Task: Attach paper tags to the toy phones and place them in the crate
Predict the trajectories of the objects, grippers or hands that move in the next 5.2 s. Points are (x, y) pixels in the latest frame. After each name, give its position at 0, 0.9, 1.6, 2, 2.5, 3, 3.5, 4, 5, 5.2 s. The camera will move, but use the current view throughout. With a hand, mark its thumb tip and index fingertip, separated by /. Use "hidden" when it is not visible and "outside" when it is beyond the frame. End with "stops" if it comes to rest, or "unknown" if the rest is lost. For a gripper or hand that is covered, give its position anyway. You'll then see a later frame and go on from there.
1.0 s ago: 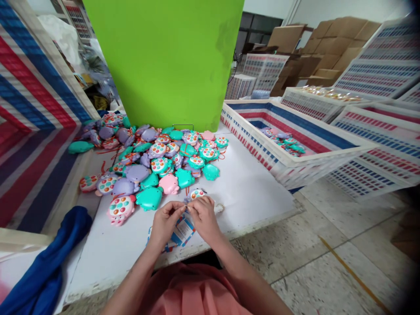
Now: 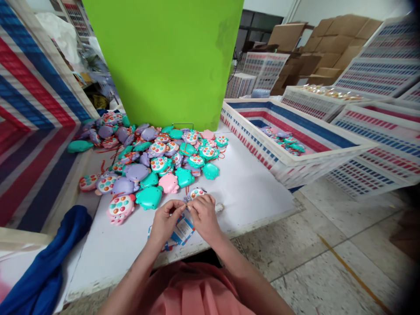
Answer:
purple toy phone: (198, 194) (260, 142) hidden hidden hidden hidden hidden hidden hidden hidden
blue paper tag: (186, 213) (279, 125) hidden hidden hidden hidden hidden hidden hidden hidden
blue paper tag: hidden hidden hidden hidden hidden hidden (187, 226) (182, 215) (185, 215) (186, 215)
left hand: (184, 207)/(185, 207) (186, 210)/(188, 206) (198, 214)/(200, 211) (198, 212)/(201, 213) (175, 201)/(176, 204) (181, 210)/(182, 214) (184, 226)/(191, 219) (183, 215)/(182, 216) (185, 217)/(192, 209) (183, 221)/(194, 208)
right hand: (190, 205)/(188, 210) (287, 116)/(281, 118) (205, 224)/(200, 205) (202, 216)/(199, 210) (208, 204)/(204, 203) (202, 208)/(198, 209) (211, 203)/(210, 202) (194, 217)/(193, 219) (193, 214)/(191, 217) (194, 212)/(192, 216)

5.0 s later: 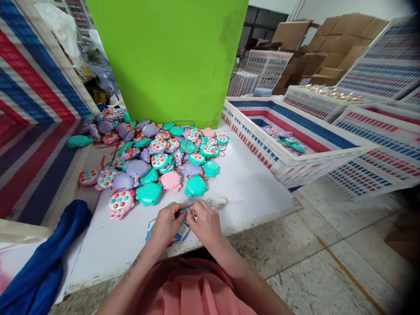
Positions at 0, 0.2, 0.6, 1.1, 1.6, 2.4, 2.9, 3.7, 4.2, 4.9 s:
teal toy phone: (196, 186) (196, 186) (196, 186) (196, 186) (196, 186) (197, 179) (195, 176) hidden hidden (187, 191)
blue paper tag: (184, 212) (186, 212) (184, 218) (187, 196) (199, 201) (196, 193) (193, 190) (187, 179) (187, 180) hidden
left hand: (185, 213)/(192, 206) (183, 217)/(194, 205) (184, 211)/(187, 213) (183, 196)/(185, 201) (183, 181)/(187, 180) (192, 179)/(192, 184) (193, 177)/(201, 174) (195, 190)/(199, 190) (191, 188)/(196, 187) (177, 180)/(178, 180)
right hand: (192, 210)/(191, 213) (194, 209)/(192, 213) (190, 211)/(188, 214) (188, 200)/(184, 190) (198, 193)/(197, 199) (197, 186)/(199, 191) (193, 179)/(192, 181) (189, 176)/(190, 178) (188, 176)/(188, 178) (184, 178)/(179, 181)

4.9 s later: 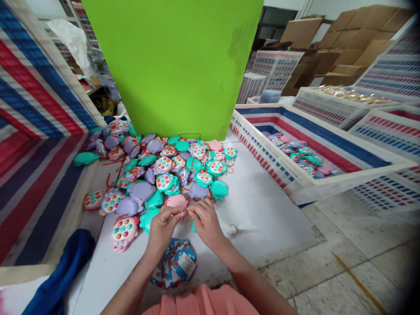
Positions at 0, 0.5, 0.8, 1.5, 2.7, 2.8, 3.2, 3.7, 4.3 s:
teal toy phone: (194, 227) (194, 227) (195, 228) (227, 186) (307, 161) (307, 161) (307, 161) (307, 161) hidden
left hand: (183, 214)/(184, 211) (185, 216)/(188, 211) (186, 214)/(185, 213) (193, 222)/(193, 211) (203, 225)/(207, 223) (206, 224)/(207, 227) (190, 209)/(191, 212) (183, 210)/(183, 214) (190, 255)/(196, 250)
right hand: (190, 211)/(185, 213) (192, 212)/(188, 217) (191, 213)/(188, 219) (253, 161)/(253, 165) (209, 228)/(206, 214) (209, 228)/(206, 215) (206, 215)/(205, 219) (204, 213)/(200, 204) (210, 204)/(206, 200)

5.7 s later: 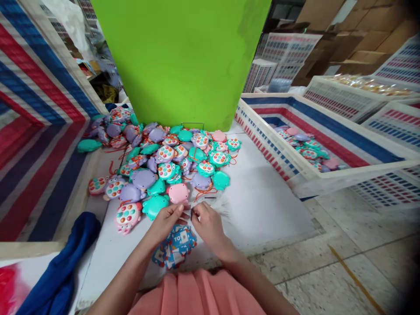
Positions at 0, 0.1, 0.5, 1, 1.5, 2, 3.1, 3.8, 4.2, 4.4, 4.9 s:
teal toy phone: (205, 169) (205, 169) (205, 169) (205, 169) (205, 169) (206, 167) (201, 179) (200, 183) (198, 184) (198, 185) (195, 185)
blue paper tag: (188, 213) (191, 211) (194, 216) (192, 222) (204, 221) (220, 218) (200, 209) (197, 204) (196, 201) (192, 203) hidden
left hand: (186, 208)/(190, 209) (186, 209)/(189, 209) (188, 216)/(187, 217) (185, 211)/(183, 215) (194, 196)/(195, 199) (213, 179)/(215, 179) (195, 187)/(193, 187) (196, 193)/(197, 190) (191, 188)/(189, 182) (192, 189)/(192, 183) (197, 207)/(202, 204)
right hand: (195, 212)/(193, 217) (195, 212)/(193, 216) (195, 207)/(192, 214) (192, 216)/(188, 205) (202, 212)/(199, 214) (219, 209)/(217, 211) (199, 201)/(198, 205) (196, 196)/(195, 199) (195, 191)/(193, 190) (191, 191)/(191, 195) (191, 191)/(193, 193)

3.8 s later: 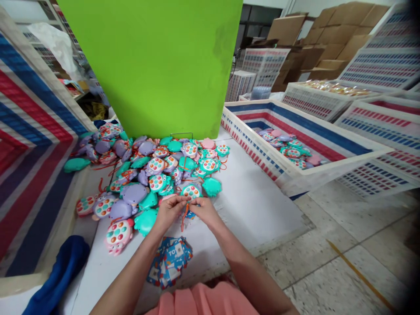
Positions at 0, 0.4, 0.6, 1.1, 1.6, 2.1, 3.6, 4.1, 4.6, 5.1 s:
teal toy phone: (191, 192) (189, 193) (188, 194) (185, 195) (185, 196) (184, 196) (176, 210) (188, 213) hidden hidden
left hand: (188, 202)/(188, 199) (182, 198)/(180, 192) (183, 199)/(183, 193) (189, 216)/(194, 213) (190, 217)/(194, 214) (187, 214)/(193, 212) (171, 210)/(177, 200) (170, 206)/(173, 193) (182, 231)/(182, 225) (179, 234)/(182, 226)
right hand: (188, 206)/(188, 208) (187, 200)/(184, 200) (182, 201)/(183, 205) (183, 201)/(185, 203) (183, 202)/(185, 203) (183, 201)/(183, 203) (180, 210)/(178, 213) (186, 194)/(186, 199) unknown

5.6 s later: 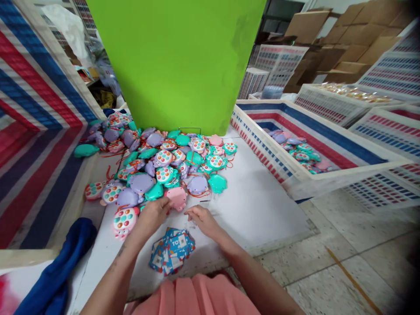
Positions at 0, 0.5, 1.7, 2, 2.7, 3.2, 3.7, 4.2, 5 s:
blue paper tag: hidden (176, 240) (178, 215) (178, 215) (180, 216) (179, 214) (180, 215) (182, 219) (183, 225)
left hand: (173, 204)/(171, 214) (176, 246)/(176, 236) (177, 221)/(179, 216) (178, 221)/(180, 213) (179, 222)/(183, 214) (179, 221)/(181, 212) (180, 221)/(183, 214) (179, 226)/(190, 220) (181, 219)/(176, 232)
right hand: (190, 212)/(185, 215) (203, 198)/(205, 197) (190, 217)/(189, 222) (190, 218)/(189, 221) (186, 219)/(185, 221) (190, 217)/(188, 220) (188, 219)/(186, 221) (187, 218)/(185, 221) (181, 230)/(178, 226)

